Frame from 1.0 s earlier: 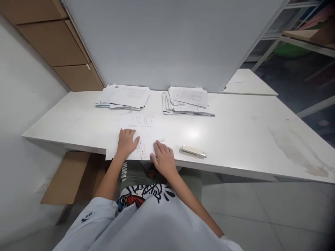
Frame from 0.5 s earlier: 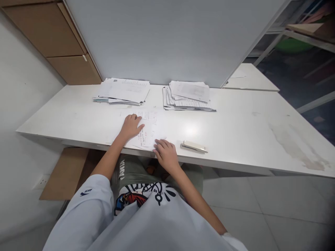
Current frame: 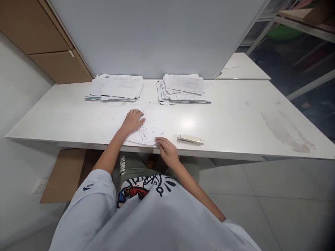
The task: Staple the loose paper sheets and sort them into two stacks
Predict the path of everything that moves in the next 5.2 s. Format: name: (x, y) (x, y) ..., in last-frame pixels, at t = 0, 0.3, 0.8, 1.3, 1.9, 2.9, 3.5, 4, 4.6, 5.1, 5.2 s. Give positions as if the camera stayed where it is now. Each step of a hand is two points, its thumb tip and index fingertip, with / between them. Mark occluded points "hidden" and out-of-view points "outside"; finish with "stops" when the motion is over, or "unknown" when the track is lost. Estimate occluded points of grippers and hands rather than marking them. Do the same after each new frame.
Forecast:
small sheets with red and black handwriting: (140, 130) (141, 132) (121, 139) (152, 146) (153, 142) (155, 140) (157, 140) (153, 140) (157, 141) (165, 142) (165, 143)
left hand: (144, 119)/(144, 116) (137, 125)/(137, 118) (103, 155)/(106, 138) (134, 160)/(141, 144) (140, 152)/(150, 145) (153, 153)/(165, 145) (164, 154)/(174, 150) (161, 154)/(170, 150) (163, 154)/(174, 150) (174, 156)/(180, 153) (175, 156)/(181, 153)
right hand: (159, 144)/(153, 142) (164, 145)/(162, 146) (173, 153)/(170, 146) (174, 153)/(170, 146) (191, 146)/(189, 137) (192, 145)/(187, 137) (192, 146)/(188, 137) (191, 145)/(187, 136) (191, 145)/(187, 136) (190, 145)/(186, 140) (189, 143)/(186, 141)

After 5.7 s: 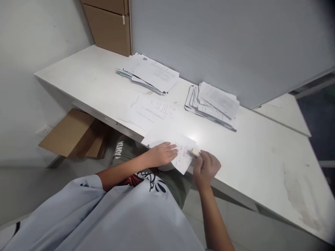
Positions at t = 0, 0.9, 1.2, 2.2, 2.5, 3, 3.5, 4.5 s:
small sheets with red and black handwriting: (170, 144) (221, 114) (240, 103) (197, 104) (199, 104) (213, 99) (217, 97) (217, 95)
large and small printed sheets set: (149, 113) (146, 115) (147, 120) stops
left hand: (171, 156)/(176, 155) (156, 137)/(165, 133) (137, 138)/(146, 139) (134, 133)/(138, 138) (134, 133)/(138, 138) (135, 133)/(138, 138) (134, 132)/(137, 137) (136, 135)/(137, 137)

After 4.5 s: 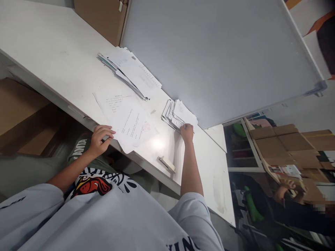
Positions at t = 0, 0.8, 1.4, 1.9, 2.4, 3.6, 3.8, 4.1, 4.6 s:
large and small printed sheets set: (127, 121) (127, 123) (123, 126) (127, 124) (123, 150) (132, 150) (130, 149) (129, 144) (133, 141)
left hand: (111, 136)/(112, 139) (109, 137)/(112, 140) (98, 125)/(101, 129) (108, 120)/(111, 123) (123, 114)/(125, 118) (129, 125)/(135, 128) (126, 125)/(132, 119) (127, 132)/(132, 116) (132, 134)/(143, 118)
right hand: (182, 127)/(183, 125) (179, 145)/(179, 137) (132, 168)/(122, 166) (130, 150)/(122, 155) (153, 173)/(149, 180) (155, 180)/(152, 177) (153, 178)/(152, 176) (152, 174)/(151, 174) (158, 172)/(153, 170)

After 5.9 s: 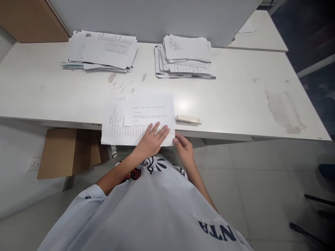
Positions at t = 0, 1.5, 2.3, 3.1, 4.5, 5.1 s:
cream stapler: (188, 120) (188, 120) (188, 120) (186, 115) (172, 105) (169, 107)
left hand: (158, 144)/(169, 130) (163, 141)/(172, 125) (168, 138)/(173, 124) (160, 135)/(171, 123) (167, 133)/(177, 123) (167, 134)/(176, 125)
right hand: (174, 139)/(170, 134) (176, 136)/(171, 132) (180, 133)/(176, 129) (191, 117)/(186, 112) (170, 92)/(172, 85) (167, 99)/(168, 100)

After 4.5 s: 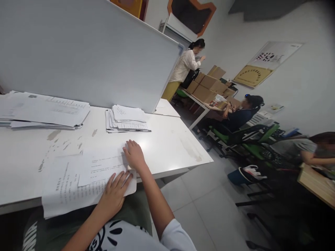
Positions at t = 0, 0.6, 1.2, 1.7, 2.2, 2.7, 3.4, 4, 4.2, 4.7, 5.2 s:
cream stapler: (126, 159) (123, 161) (130, 176) (140, 164) stops
large and small printed sheets set: (88, 180) (89, 180) (71, 197) (87, 176) (101, 156) (131, 123) (133, 118) stops
small sheets with printed diagrams: (51, 112) (51, 112) (51, 112) (51, 112) (51, 112) (51, 112) (51, 112) (55, 123) (56, 123) (48, 118) (43, 120)
left hand: (123, 190)/(132, 176) (124, 192)/(132, 178) (88, 216)/(92, 191) unknown
right hand: (123, 148)/(125, 142) (121, 154)/(122, 154) (126, 179)/(123, 178) unknown

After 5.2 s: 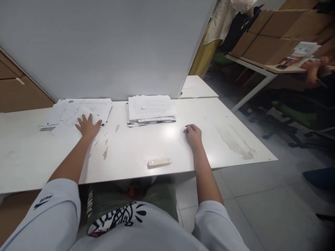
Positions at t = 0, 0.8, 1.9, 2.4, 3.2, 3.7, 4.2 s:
small sheets with printed diagrams: (79, 120) (106, 150) (127, 151) (129, 152) (123, 161) (118, 162) (115, 161)
left hand: (102, 120)/(90, 114) (107, 165)/(110, 155) (122, 151)/(116, 139) (119, 150)/(112, 139) (134, 177)/(140, 160) (126, 175)/(136, 159) (118, 175)/(130, 164)
right hand: (188, 127)/(185, 128) (188, 128)/(185, 128) (188, 126)/(185, 127) (165, 144)/(162, 143) (129, 148)/(128, 141) (128, 147)/(129, 143) (138, 143)/(134, 139)

